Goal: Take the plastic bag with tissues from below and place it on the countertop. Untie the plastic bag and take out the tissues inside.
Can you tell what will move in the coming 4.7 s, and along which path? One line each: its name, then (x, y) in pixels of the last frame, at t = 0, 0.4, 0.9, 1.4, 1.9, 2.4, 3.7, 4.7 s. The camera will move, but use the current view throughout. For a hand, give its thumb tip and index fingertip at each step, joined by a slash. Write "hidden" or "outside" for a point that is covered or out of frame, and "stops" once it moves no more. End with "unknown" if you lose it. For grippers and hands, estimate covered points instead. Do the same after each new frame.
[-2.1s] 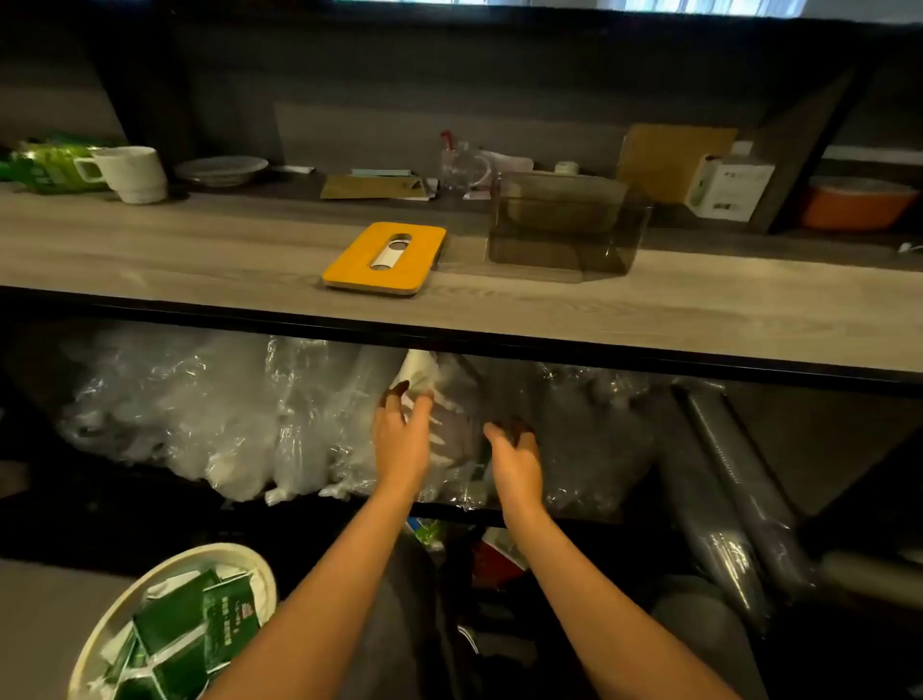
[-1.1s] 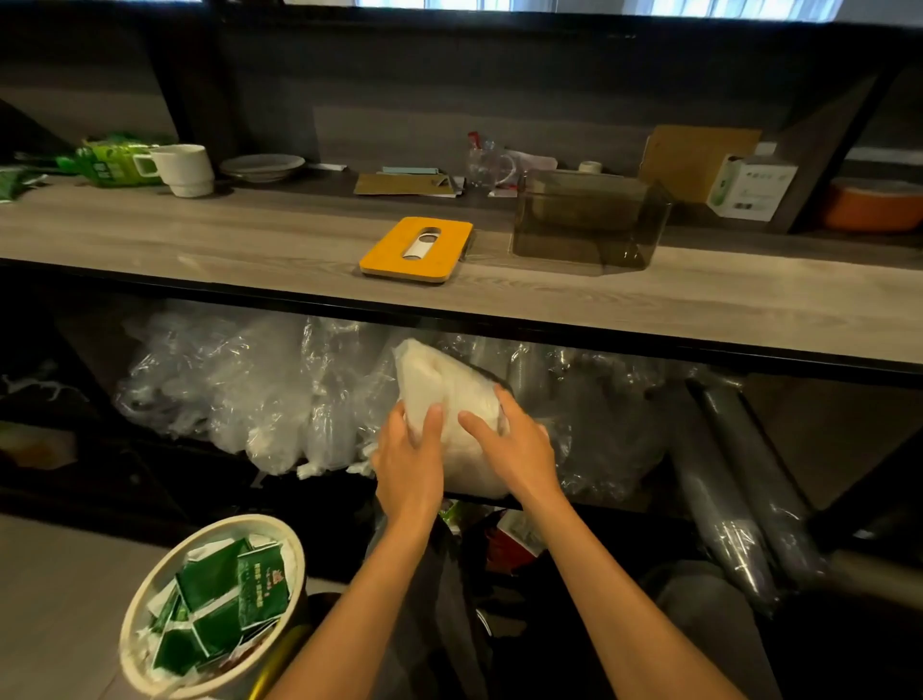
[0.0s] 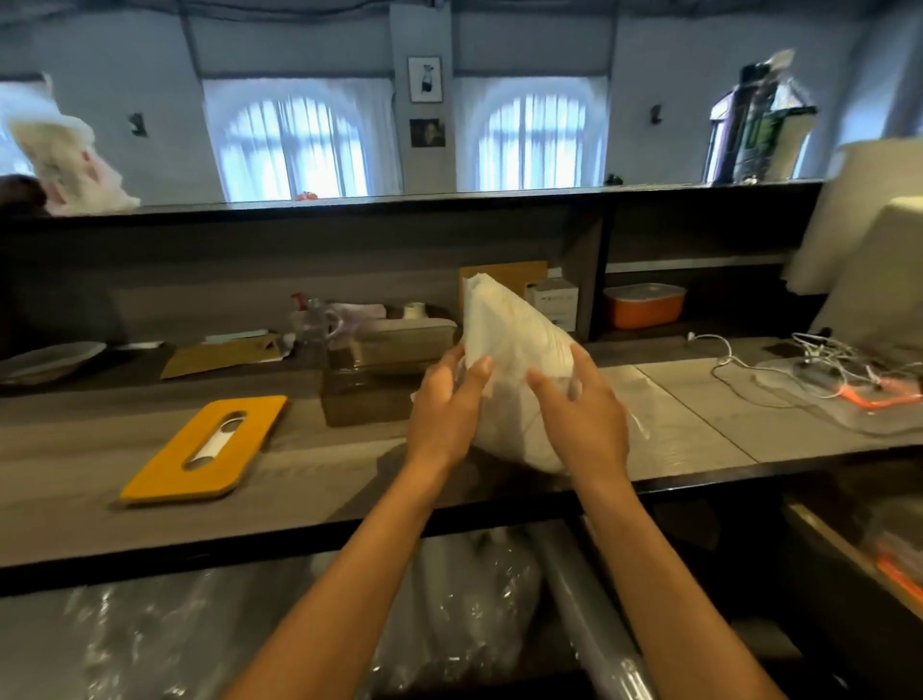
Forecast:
clear plastic bag of tissues: (516, 368) (550, 337) (538, 332) (551, 329) (551, 322) (556, 325) stops
light blue bag clip: hidden hidden (555, 399) (536, 375) (522, 370) (541, 368) (590, 396) (599, 399)
left hand: (488, 351)/(476, 339) (523, 333)/(514, 320) (524, 347)/(494, 330) (526, 383)/(521, 360) (528, 375)/(523, 358) (514, 359)/(528, 366) (543, 357)/(559, 355) (574, 389)/(578, 387)
right hand: (528, 364)/(561, 335) (566, 347)/(595, 327) (575, 361)/(588, 353) (567, 369)/(569, 372) (542, 364)/(532, 357) (546, 366)/(546, 362) (615, 372)/(607, 370) (600, 412)/(597, 398)

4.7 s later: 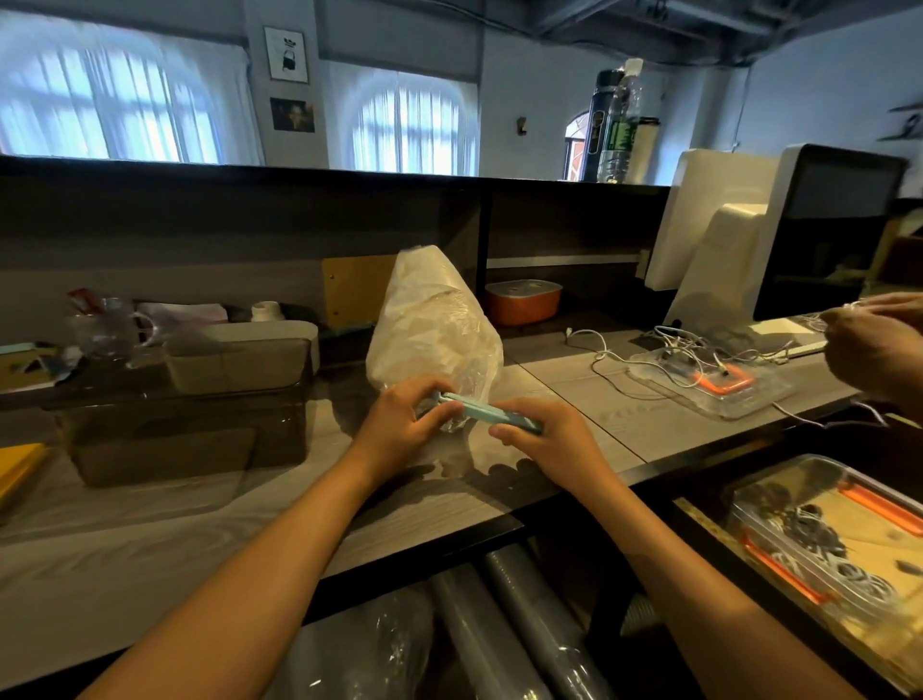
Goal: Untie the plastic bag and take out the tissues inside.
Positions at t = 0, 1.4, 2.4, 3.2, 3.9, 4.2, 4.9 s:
clear plastic bag of tissues: (433, 332) (401, 322) (390, 325) (391, 322) (377, 307) (357, 311) (357, 311)
light blue bag clip: (487, 413) hidden (523, 413) stops
bunch of white tissues: hidden hidden hidden (405, 374) (431, 360) (441, 294) (358, 353)
left hand: (458, 402)/(462, 399) (412, 351)/(414, 350) (383, 330)/(382, 318) (358, 336)/(385, 347) (368, 341)/(372, 322) (378, 336)/(391, 328) (346, 336)/(367, 328)
right hand: (489, 426)/(484, 409) (460, 335)/(445, 351) (409, 348)/(420, 339) (389, 385)/(400, 340) (437, 346)/(446, 334) (463, 270)/(474, 264) (420, 314)/(399, 329)

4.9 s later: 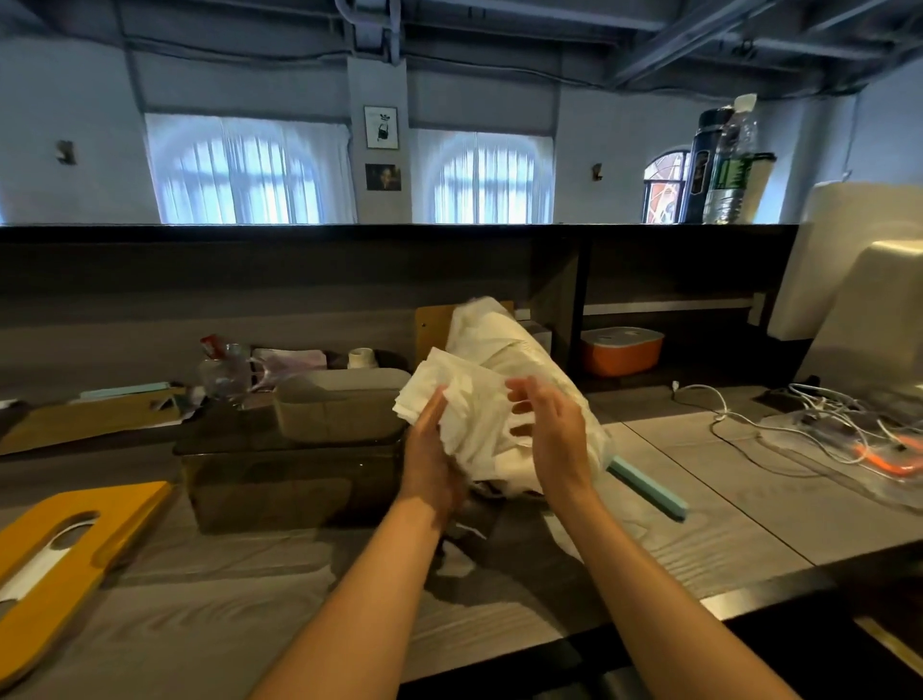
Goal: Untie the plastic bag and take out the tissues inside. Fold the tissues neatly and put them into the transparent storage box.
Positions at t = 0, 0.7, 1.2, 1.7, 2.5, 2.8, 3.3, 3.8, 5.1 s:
bunch of white tissues: (459, 408) (483, 430) (469, 420) (467, 414) (483, 428) (485, 426) (478, 424) (485, 426) (489, 428)
left hand: (448, 391)/(468, 383) (463, 394)/(470, 393) (458, 379)/(467, 383) (466, 399)/(467, 388) (471, 405)/(478, 403) (460, 400)/(483, 399) (479, 408)/(476, 397) (501, 414)/(497, 407) (461, 411)/(474, 410)
right hand: (529, 371)/(503, 385) (484, 414)/(492, 395) (513, 391)/(490, 374) (503, 392)/(493, 389) (557, 325)/(554, 320) (490, 397)/(502, 365) (501, 406)/(519, 371) (508, 394)/(520, 371) (517, 389)/(521, 374)

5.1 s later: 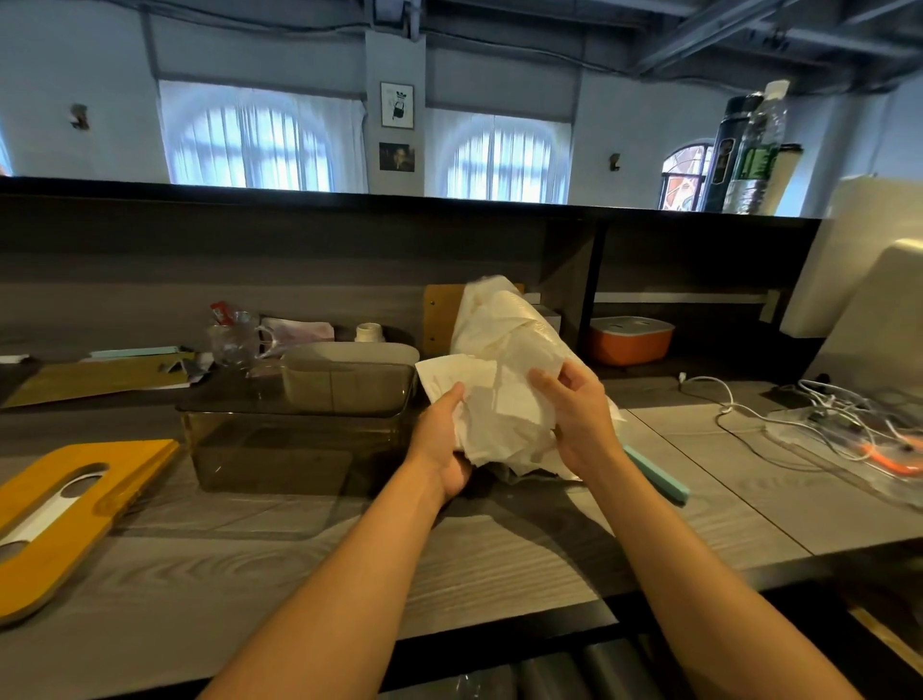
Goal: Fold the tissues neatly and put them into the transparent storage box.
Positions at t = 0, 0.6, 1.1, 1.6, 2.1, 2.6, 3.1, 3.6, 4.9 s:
bunch of white tissues: (495, 404) (510, 441) (517, 434) (513, 418) (498, 403) (484, 403) (492, 398) (502, 399) (518, 402)
left hand: (467, 386)/(480, 387) (487, 422)/(493, 432) (489, 394)/(511, 410) (495, 409)/(494, 404) (483, 384)/(473, 375) (455, 376)/(470, 378) (467, 379)/(467, 374) (473, 392)/(479, 390) (521, 405)/(521, 398)
right hand: (525, 367)/(530, 352) (598, 328)/(598, 310) (560, 290)/(557, 277) (533, 395)/(527, 390) (535, 401)/(537, 418) (506, 375)/(505, 380) (507, 385)/(514, 374) (531, 373)/(541, 358) (545, 367)/(558, 365)

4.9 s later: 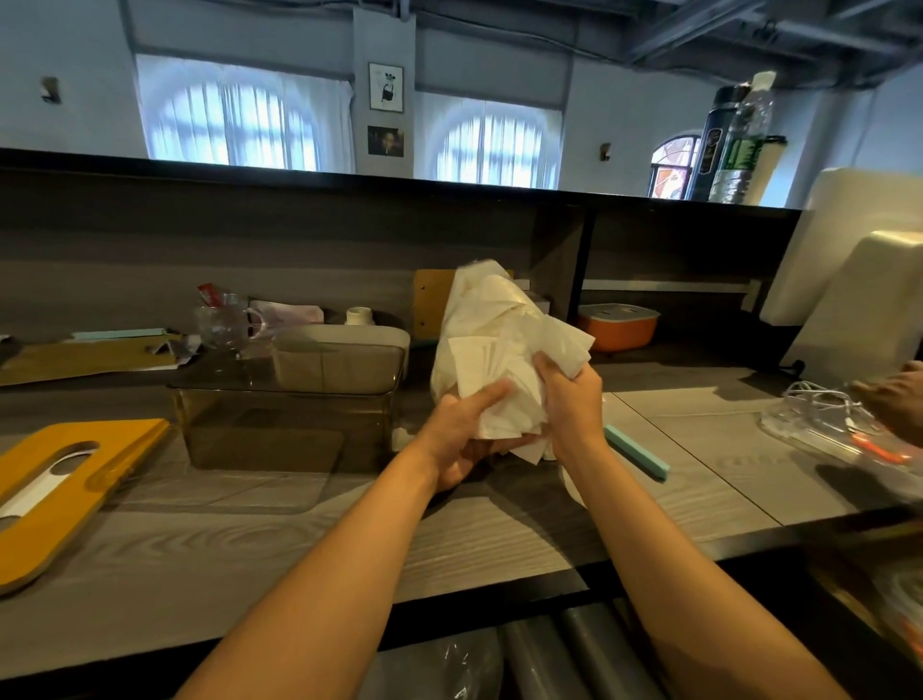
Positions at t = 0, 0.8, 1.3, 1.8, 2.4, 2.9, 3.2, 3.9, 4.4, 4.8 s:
bunch of white tissues: (508, 382) (473, 367) (481, 384) (489, 406) (505, 388) (495, 390) (487, 390) (495, 399) (494, 392) (493, 390)
left hand: (511, 384)/(510, 378) (474, 367)/(466, 348) (450, 355)/(461, 361) (468, 384)/(476, 378) (495, 388)/(497, 377) (486, 376)/(488, 365) (479, 366)/(482, 363) (456, 362)/(477, 365) (458, 360)/(466, 358) (451, 350)/(472, 354)
right hand: (534, 348)/(547, 347) (514, 360)/(519, 356) (498, 374)/(514, 353) (544, 343)/(542, 327) (532, 354)/(540, 347) (499, 361)/(522, 348) (495, 372)/(508, 371) (490, 371)/(519, 354) (509, 357)/(539, 356) (479, 370)/(507, 356)

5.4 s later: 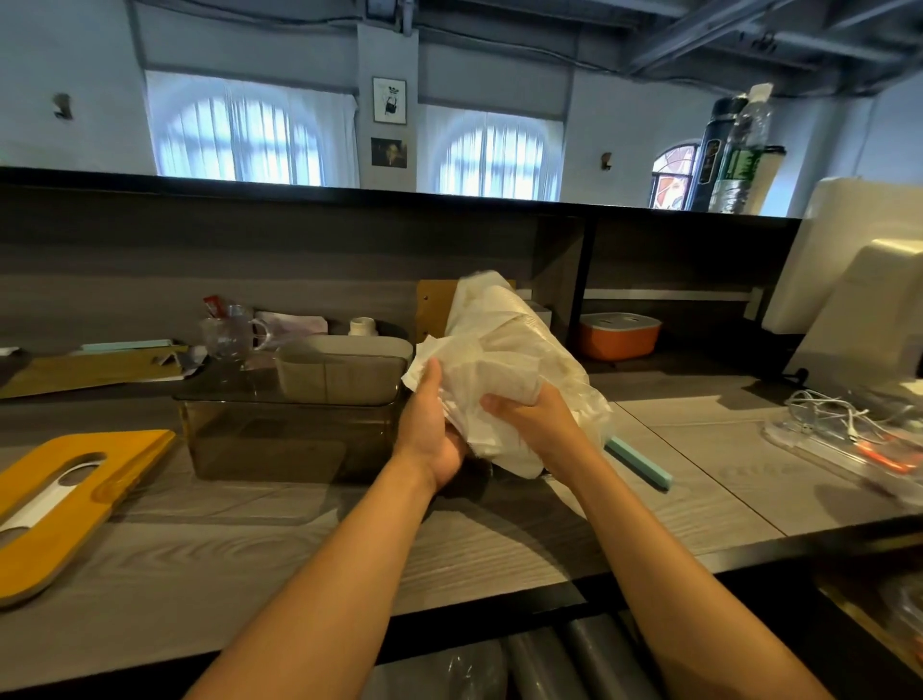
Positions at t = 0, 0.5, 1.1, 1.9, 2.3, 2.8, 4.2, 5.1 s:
bunch of white tissues: (480, 395) (478, 399) (492, 406) (498, 413) stops
left hand: (436, 358)/(467, 364) (426, 360)/(451, 358) (461, 369)/(482, 367) (442, 356)/(495, 363) (486, 407)/(496, 375) (452, 366)/(480, 364) (454, 364)/(478, 366) (475, 363)/(502, 376)
right hand: (479, 391)/(494, 373) (502, 386)/(525, 376) (488, 388)/(495, 380) (491, 394)/(500, 372) (508, 378)/(527, 362) (491, 380)/(500, 368) (506, 376)/(534, 371) (494, 376)/(510, 368)

